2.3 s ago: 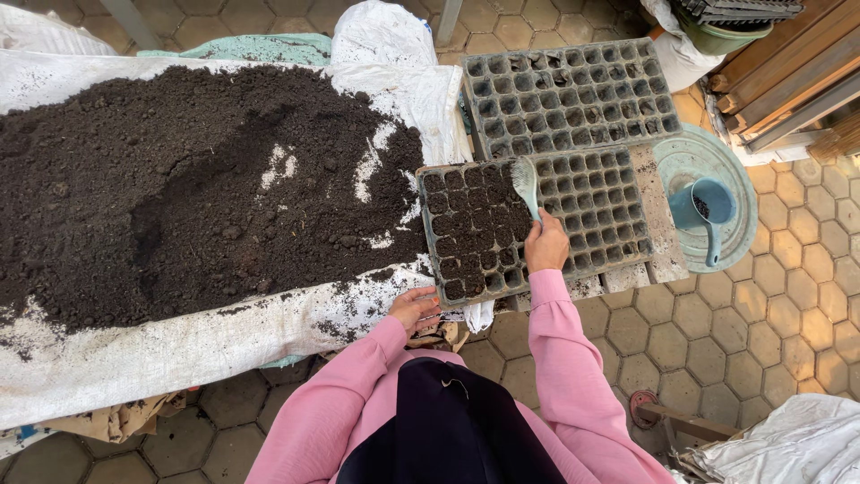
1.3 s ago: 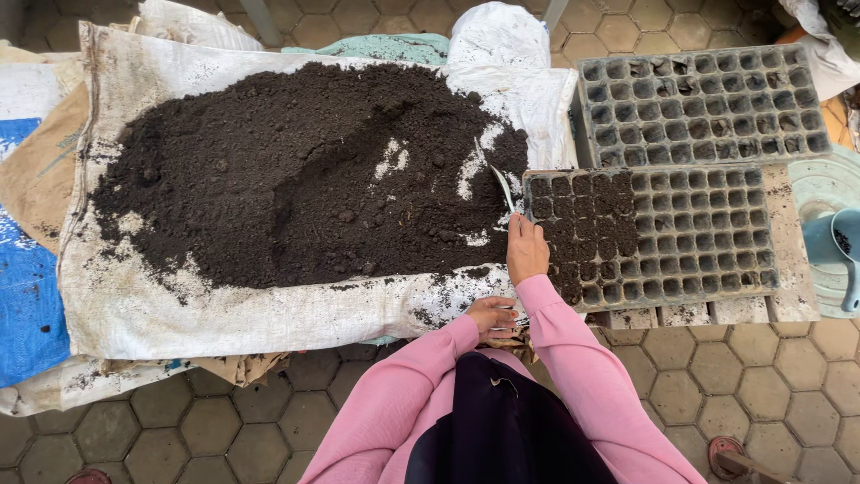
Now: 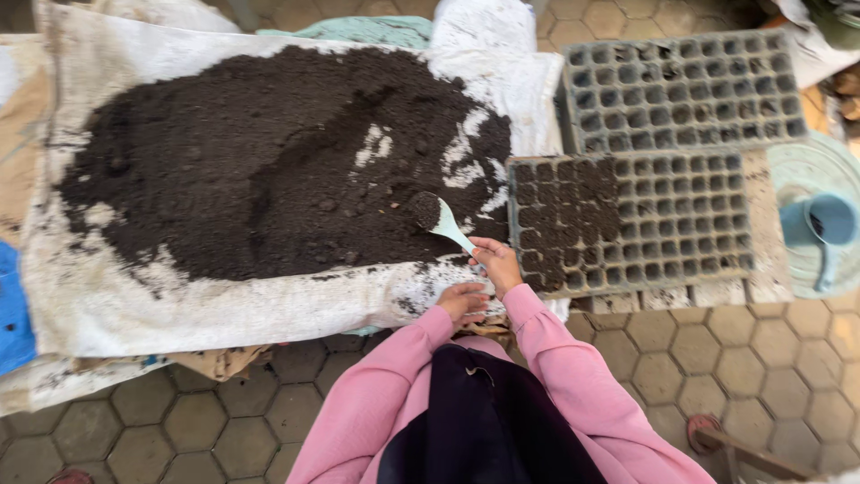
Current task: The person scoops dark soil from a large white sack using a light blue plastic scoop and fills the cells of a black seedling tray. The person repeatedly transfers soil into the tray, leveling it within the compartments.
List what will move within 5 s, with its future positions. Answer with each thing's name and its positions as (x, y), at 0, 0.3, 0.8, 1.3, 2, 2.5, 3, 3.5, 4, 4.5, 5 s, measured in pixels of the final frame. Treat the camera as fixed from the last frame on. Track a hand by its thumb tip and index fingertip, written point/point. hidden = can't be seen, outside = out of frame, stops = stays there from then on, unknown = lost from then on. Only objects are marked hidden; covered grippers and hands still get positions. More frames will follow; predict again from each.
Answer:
light blue plastic scoop: (445, 225) (528, 241) (622, 267) (632, 262) (626, 259) (621, 268) (631, 266) (630, 267) (637, 272) (620, 266) (585, 293)
left hand: (480, 302)/(483, 287) (497, 298)/(495, 290) (511, 297)/(509, 294) stops
right hand: (474, 251)/(469, 240) (561, 265)/(555, 254) (661, 289)/(656, 278) (669, 283)/(665, 271) (664, 289)/(659, 278) (663, 300)/(657, 286) (674, 301)/(665, 286) (673, 302)/(667, 289) (689, 304)/(673, 291) (674, 281)/(654, 278) (643, 297)/(623, 296)

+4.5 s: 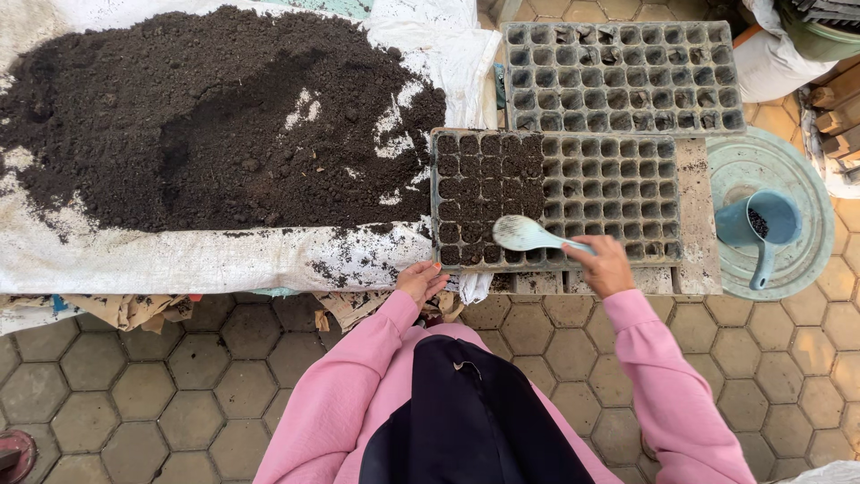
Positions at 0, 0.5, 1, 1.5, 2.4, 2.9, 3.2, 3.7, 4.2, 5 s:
light blue plastic scoop: (532, 237) (493, 260) (557, 238) (429, 191) (367, 181) (360, 200) (387, 191) (552, 182) (584, 169) (584, 159)
right hand: (582, 254)/(563, 249) (549, 267)/(528, 264) (608, 259)/(592, 250) (466, 221)/(462, 207) (400, 195)/(391, 187) (389, 211)/(379, 203) (419, 208)/(408, 200) (578, 214)/(572, 198) (605, 194)/(604, 181) (604, 191)/(603, 177)

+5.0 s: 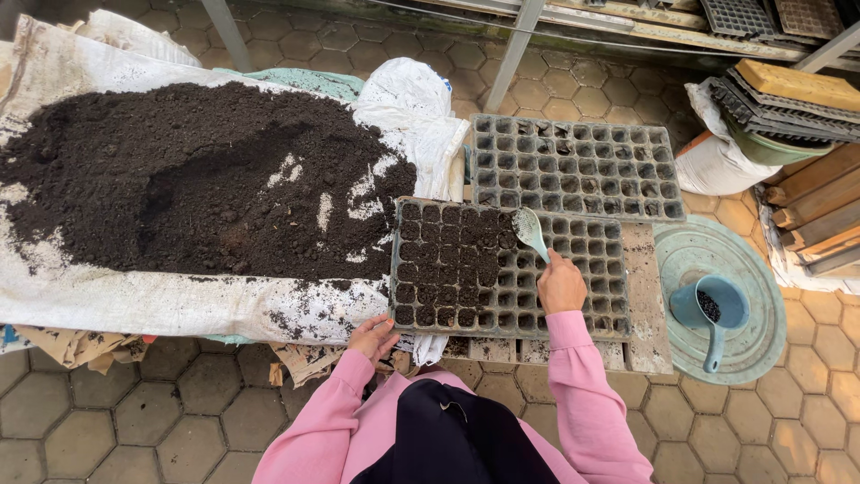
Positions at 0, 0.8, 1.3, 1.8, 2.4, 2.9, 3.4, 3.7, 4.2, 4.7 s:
light blue plastic scoop: (532, 234) (520, 219) (359, 230) (354, 233) (338, 258) (322, 259) (340, 256) (355, 248) (512, 256) (525, 275)
right hand: (550, 265)/(550, 252) (533, 255)/(535, 239) (371, 246)/(375, 245) (373, 245)/(378, 248) (359, 261)/(357, 256) (341, 265)/(339, 260) (365, 269)/(361, 261) (381, 267)/(378, 259) (526, 288)/(529, 275) (542, 308)/(545, 295)

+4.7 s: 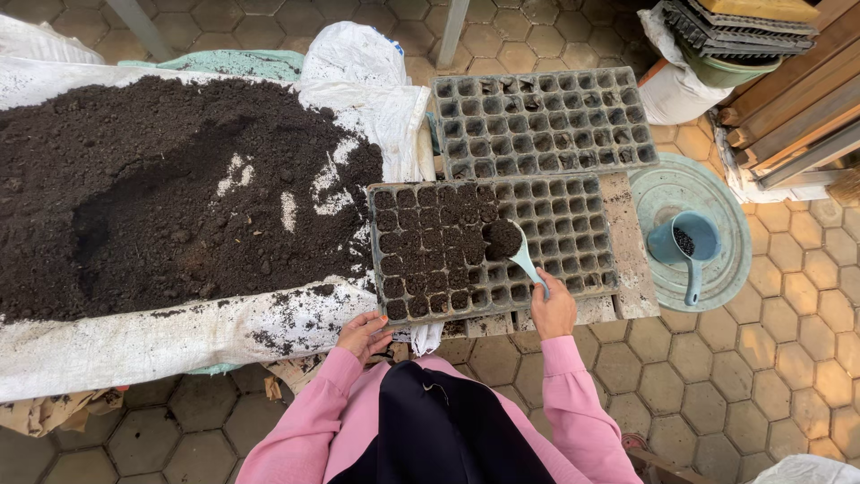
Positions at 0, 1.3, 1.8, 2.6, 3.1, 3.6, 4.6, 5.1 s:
light blue plastic scoop: (519, 253) (427, 244) (281, 219) (253, 247) (268, 257) (317, 245) (497, 294) (488, 292)
right hand: (540, 283)/(541, 269) (455, 274)/(457, 261) (319, 239)/(312, 229) (294, 244)/(279, 245) (302, 260)/(292, 255) (356, 256)/(347, 247) (518, 329)/(518, 314) (513, 332)/(511, 315)

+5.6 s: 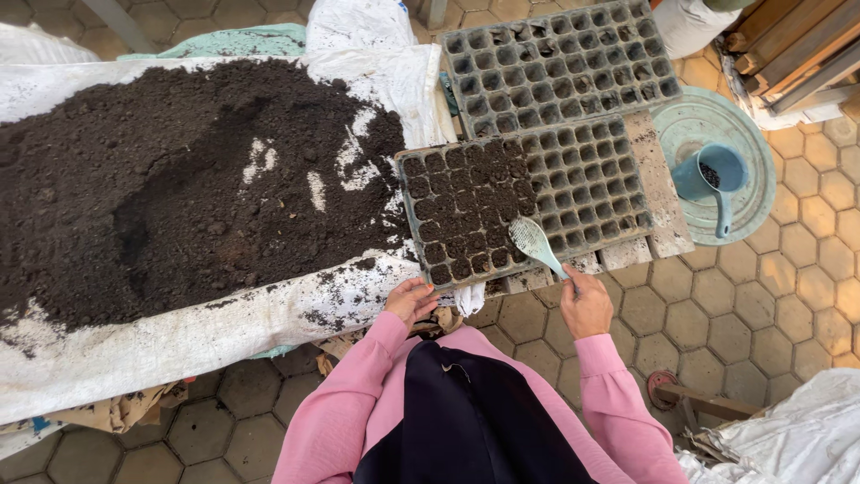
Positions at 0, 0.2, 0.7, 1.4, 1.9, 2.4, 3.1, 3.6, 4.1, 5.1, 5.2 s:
light blue plastic scoop: (537, 246) (523, 234) (363, 237) (351, 252) (367, 239) (543, 233) (562, 239) (558, 235) (550, 240) (509, 201) (515, 194)
right hand: (569, 282)/(566, 266) (552, 269)/(554, 254) (401, 238)/(386, 233) (383, 251)/(376, 248) (409, 247)/(399, 241) (566, 261)/(566, 248) (586, 273)/(584, 259) (589, 272)/(584, 256) (582, 268)/(581, 254) (540, 229)/(539, 217) (541, 222)/(544, 210)

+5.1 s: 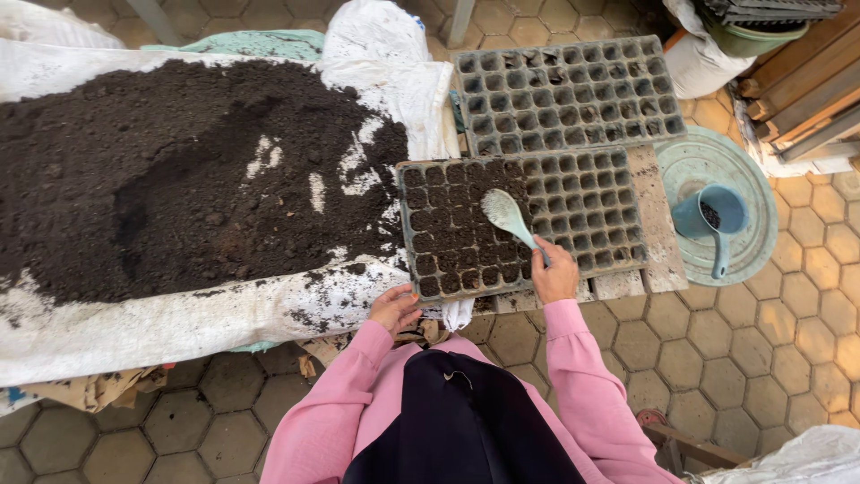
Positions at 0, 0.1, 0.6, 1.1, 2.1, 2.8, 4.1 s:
light blue plastic scoop: (511, 219) (517, 213) (349, 233) (342, 238) (331, 242) (566, 194) (561, 180)
right hand: (539, 250)/(539, 238) (540, 244)/(544, 232) (384, 246)/(377, 236) (374, 238)/(366, 233) (367, 251)/(359, 243) (582, 221)/(586, 210) (582, 208)/(580, 195)

